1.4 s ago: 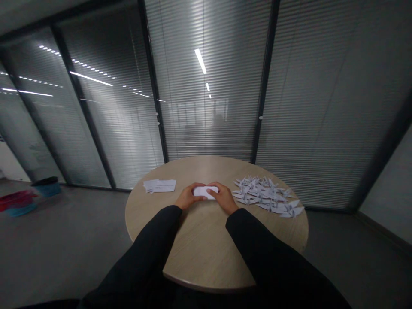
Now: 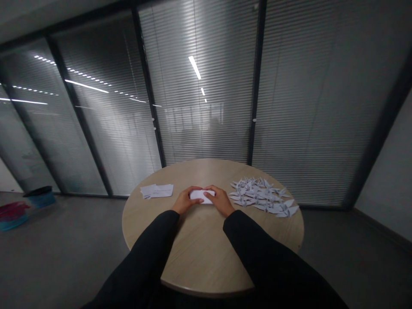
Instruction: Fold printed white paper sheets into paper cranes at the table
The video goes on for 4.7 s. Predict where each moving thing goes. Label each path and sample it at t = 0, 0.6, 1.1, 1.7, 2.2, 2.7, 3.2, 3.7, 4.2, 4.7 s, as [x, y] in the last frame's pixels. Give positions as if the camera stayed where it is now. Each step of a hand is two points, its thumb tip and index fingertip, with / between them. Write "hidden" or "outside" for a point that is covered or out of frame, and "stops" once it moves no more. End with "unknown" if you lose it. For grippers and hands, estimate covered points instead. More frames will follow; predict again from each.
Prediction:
left hand: [203, 201]/[202, 190] [200, 194]/[199, 189] [197, 191]/[196, 188] [197, 190]/[195, 184] [195, 190]/[196, 185] [194, 189]/[195, 186] [200, 194]/[199, 189] [201, 195]/[200, 191] [203, 200]/[198, 183] [198, 190]/[194, 191]

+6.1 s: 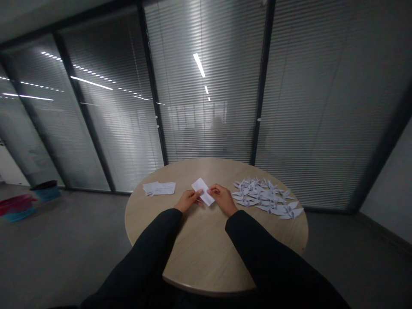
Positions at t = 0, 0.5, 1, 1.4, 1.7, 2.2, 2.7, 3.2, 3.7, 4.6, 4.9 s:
left hand: [203, 191]/[204, 198] [205, 194]/[204, 203] [206, 196]/[205, 204] [206, 196]/[207, 203] [206, 196]/[205, 206] [208, 198]/[205, 210] [208, 198]/[208, 210] [208, 200]/[206, 211] [209, 200]/[205, 212] [209, 199]/[205, 211] [209, 199]/[207, 206]

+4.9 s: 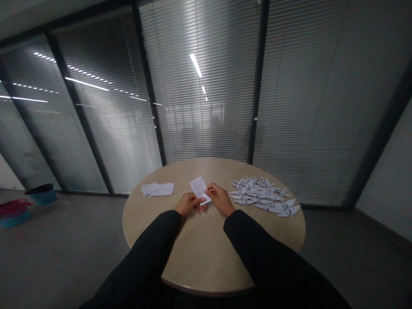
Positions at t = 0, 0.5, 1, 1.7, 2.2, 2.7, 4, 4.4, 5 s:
left hand: [207, 199]/[205, 206] [203, 194]/[202, 199] [200, 191]/[197, 197] [197, 188]/[196, 195] [198, 188]/[198, 194] [197, 188]/[198, 194] [198, 189]/[200, 190] [197, 188]/[196, 194] [197, 188]/[197, 195]

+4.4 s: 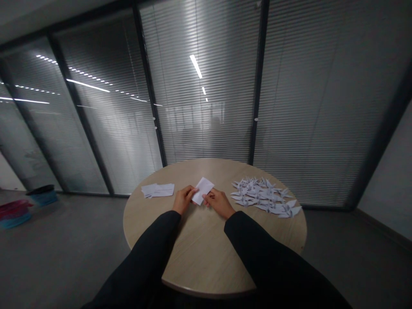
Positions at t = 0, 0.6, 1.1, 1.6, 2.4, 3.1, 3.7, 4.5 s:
printed white paper sheet: [203, 191] [203, 189] [202, 191] [202, 192] [200, 195] [199, 197] [198, 198] [197, 200]
right hand: [203, 195]/[204, 198] [204, 195]/[203, 195] [204, 196]/[203, 197] [203, 197]/[202, 198] [202, 199]/[199, 199] [202, 200]/[200, 201] [201, 201]/[202, 203] [201, 203]/[203, 207]

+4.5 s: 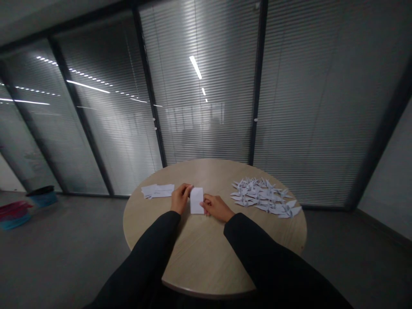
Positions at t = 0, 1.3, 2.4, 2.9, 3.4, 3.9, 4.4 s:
left hand: [192, 186]/[192, 191] [202, 195]/[203, 188] [203, 196]/[206, 190] [199, 192]/[204, 188] [195, 192]/[193, 188] [201, 195]/[199, 194] [197, 190]/[199, 195]
right hand: [201, 204]/[203, 207] [202, 200]/[204, 204] [201, 204]/[205, 207] [200, 201]/[205, 205] [204, 197]/[209, 201] [206, 194]/[207, 195] [207, 194]/[203, 188]

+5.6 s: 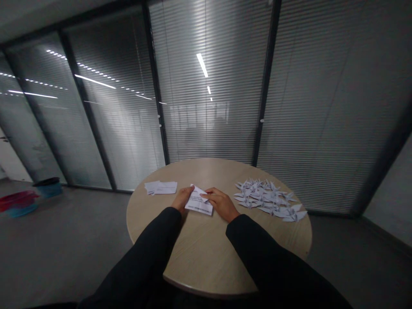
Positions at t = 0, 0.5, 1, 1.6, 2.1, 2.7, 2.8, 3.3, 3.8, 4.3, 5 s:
left hand: [197, 185]/[197, 194] [196, 186]/[199, 192] [201, 190]/[200, 195] [202, 190]/[200, 194] [203, 189]/[203, 191] [197, 184]/[201, 190] [197, 184]/[201, 190] [197, 185]/[198, 192] [201, 188]/[201, 194] [199, 185]/[196, 196] [205, 194]/[201, 188]
right hand: [209, 199]/[200, 196] [209, 199]/[200, 197] [207, 201]/[200, 199] [205, 195]/[203, 192] [204, 198]/[207, 202] stops

